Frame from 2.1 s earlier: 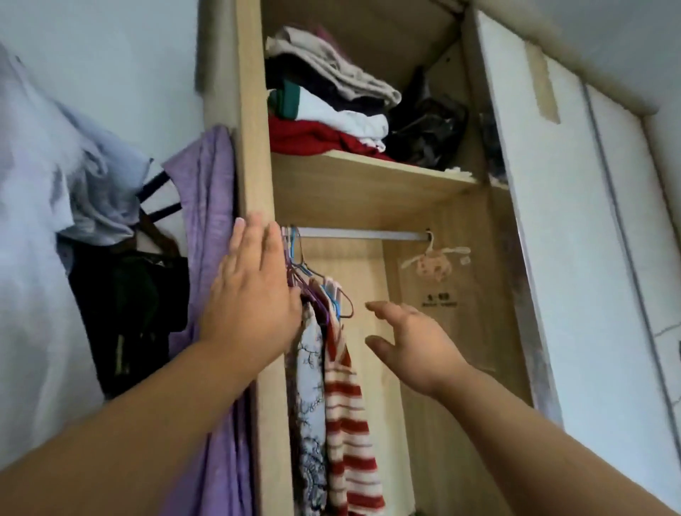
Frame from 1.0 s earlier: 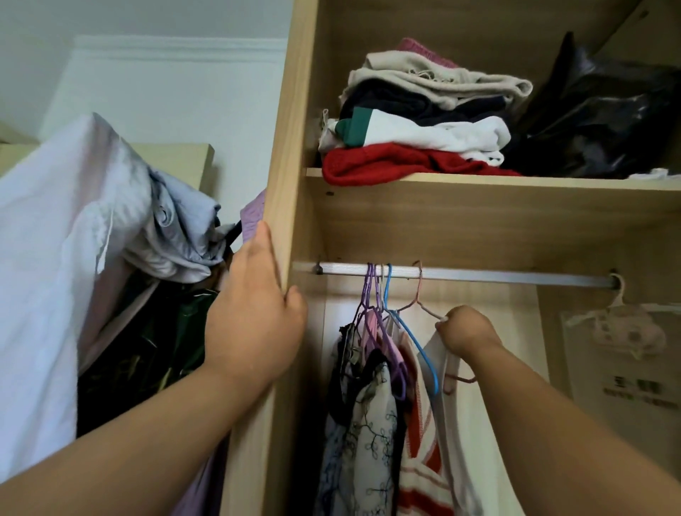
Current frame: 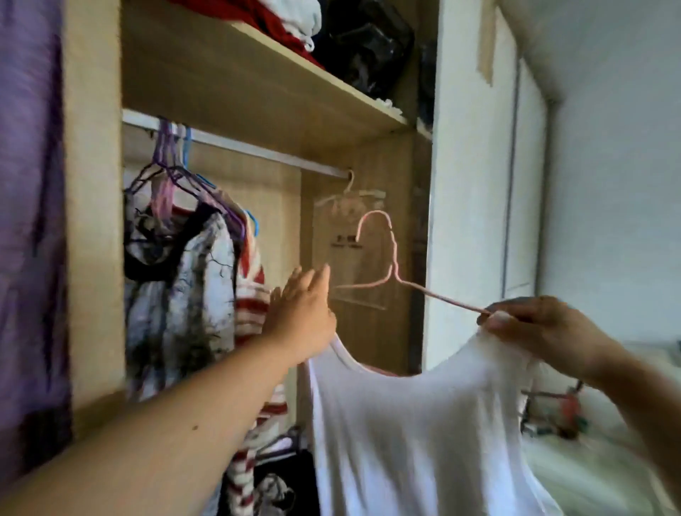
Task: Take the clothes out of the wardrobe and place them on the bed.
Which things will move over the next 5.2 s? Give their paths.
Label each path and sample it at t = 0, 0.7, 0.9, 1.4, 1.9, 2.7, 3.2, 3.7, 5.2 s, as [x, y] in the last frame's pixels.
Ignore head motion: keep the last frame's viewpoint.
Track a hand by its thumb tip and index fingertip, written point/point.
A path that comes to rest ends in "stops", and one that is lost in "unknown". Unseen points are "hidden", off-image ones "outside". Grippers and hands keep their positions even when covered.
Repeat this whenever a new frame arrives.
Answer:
white tank top on pink hanger: [420, 447] outside hidden hidden hidden hidden hidden hidden hidden
left hand: [324, 304]/[325, 261] outside unknown

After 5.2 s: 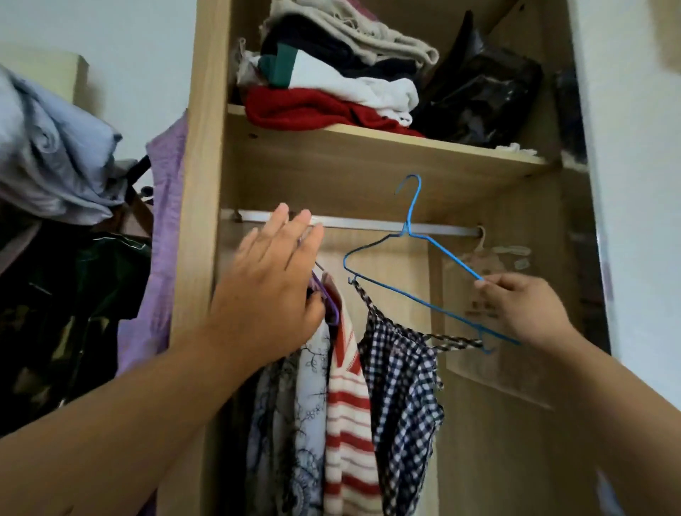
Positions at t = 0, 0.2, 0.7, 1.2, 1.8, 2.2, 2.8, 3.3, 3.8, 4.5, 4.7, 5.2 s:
checkered top on blue hanger: [402, 410] [435, 488] hidden hidden hidden hidden hidden hidden hidden hidden hidden hidden
red and white striped shirt on hanger: [349, 420] [349, 420] [349, 420] [349, 420] [349, 420] [349, 420] [349, 420] [349, 420] [349, 420] [360, 377] [373, 365] [392, 350]
left hand: [312, 296]/[310, 232] [380, 340]/[374, 281] outside unknown
right hand: [475, 278]/[471, 285] [555, 341]/[551, 356] unknown

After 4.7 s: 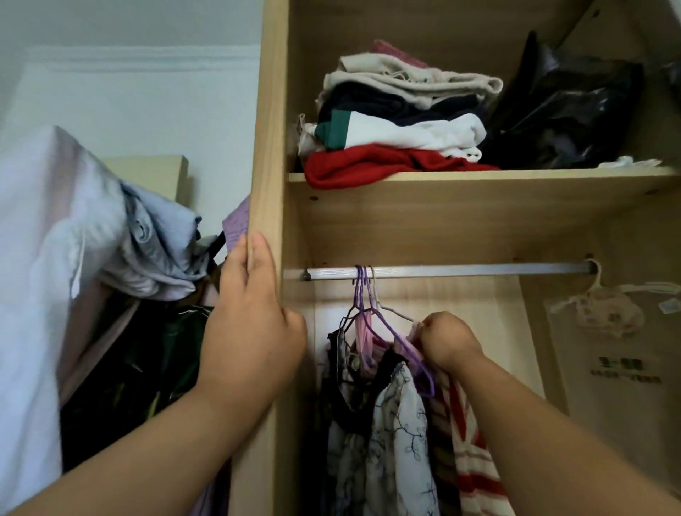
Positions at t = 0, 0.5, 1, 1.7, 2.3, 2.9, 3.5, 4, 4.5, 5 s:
red and white striped shirt on hanger: [470, 447] [498, 430] outside hidden hidden hidden hidden hidden hidden hidden
left hand: [284, 307]/[256, 225] [281, 315]/[256, 235] [547, 466]/[522, 355] unknown
right hand: [419, 324]/[423, 342] [490, 307]/[485, 317] outside unknown

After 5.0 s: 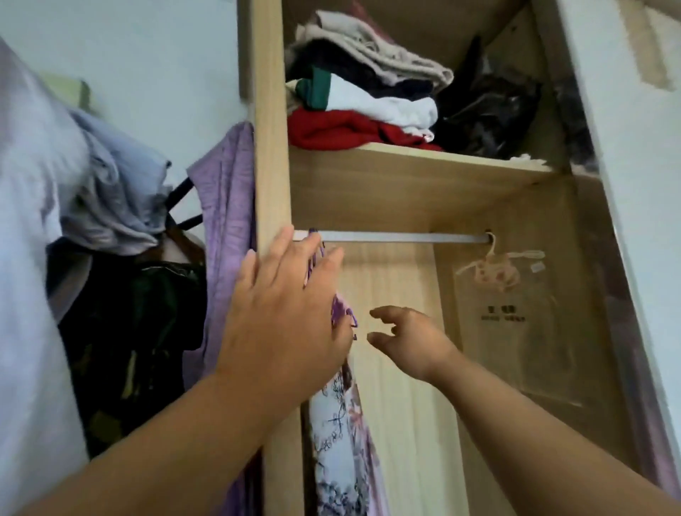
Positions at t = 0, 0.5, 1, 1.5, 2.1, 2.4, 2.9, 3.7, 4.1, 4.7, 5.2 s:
pink floral dress on hanger: [364, 447] [364, 447] [403, 337] [412, 369] [390, 349] [430, 415] outside hidden hidden hidden hidden
left hand: [340, 325]/[329, 261] [293, 271]/[256, 201] [293, 266]/[263, 195] [290, 273]/[259, 212] [292, 274]/[262, 211] [289, 270]/[259, 204] [519, 385]/[491, 326] outside outside unknown
right hand: [365, 332]/[368, 309] [349, 295]/[353, 289] [371, 267]/[372, 277] [411, 259]/[410, 264] [417, 246]/[410, 247] [470, 244]/[464, 256] outside unknown

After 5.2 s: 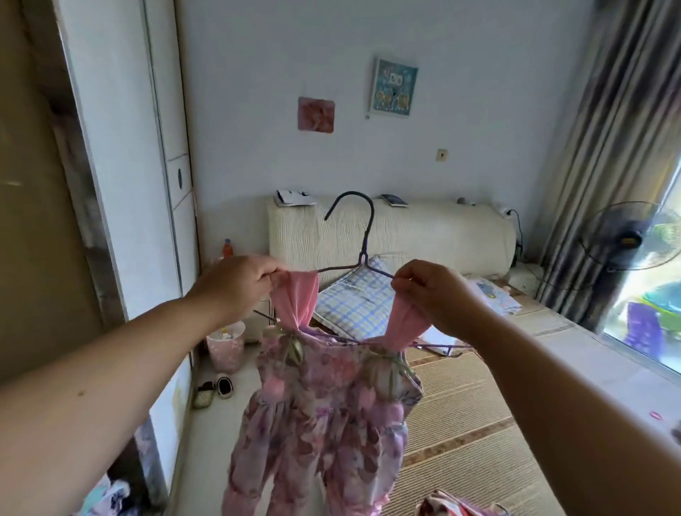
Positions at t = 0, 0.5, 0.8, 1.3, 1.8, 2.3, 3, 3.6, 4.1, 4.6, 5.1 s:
pink floral dress on hanger: [328, 420] outside outside outside outside stops
white camisole with red trim on hanger: hidden hidden hidden hidden hidden hidden hidden hidden outside outside [149, 288]
left hand: [287, 271]/[291, 275] [415, 427]/[408, 434] [491, 490]/[484, 495] [502, 511]/[490, 505] [440, 443]/[438, 406] [245, 339]/[239, 286] outside unknown
right hand: [393, 282]/[394, 290] outside outside outside [455, 445]/[450, 417] [257, 332]/[247, 295] outside outside outside outside [183, 172]/[178, 176]

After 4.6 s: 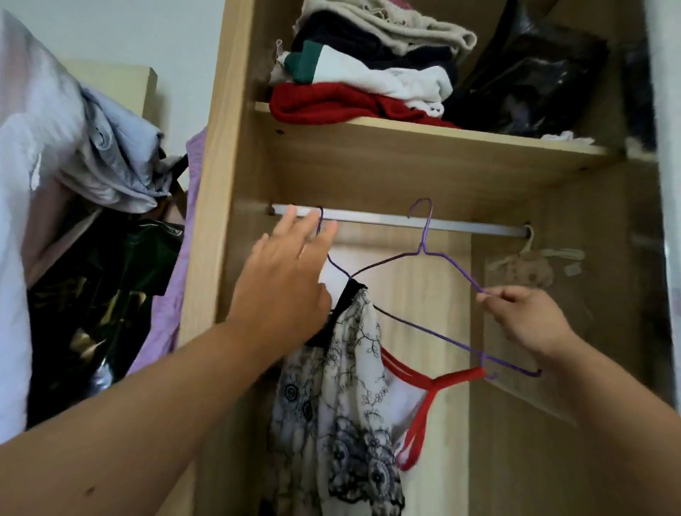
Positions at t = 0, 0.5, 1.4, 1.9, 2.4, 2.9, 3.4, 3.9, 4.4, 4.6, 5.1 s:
white camisole with red trim on hanger: [402, 420] outside hidden hidden hidden hidden hidden hidden hidden hidden hidden
white blouse with black floral pattern on hanger: [330, 415] [330, 415] [330, 415] [330, 415] [330, 415] [330, 415] [330, 415] [330, 415] [330, 415] [316, 372] [325, 355]
left hand: [321, 282]/[325, 221] [475, 434]/[475, 450] unknown
right hand: [476, 292]/[472, 300] outside unknown

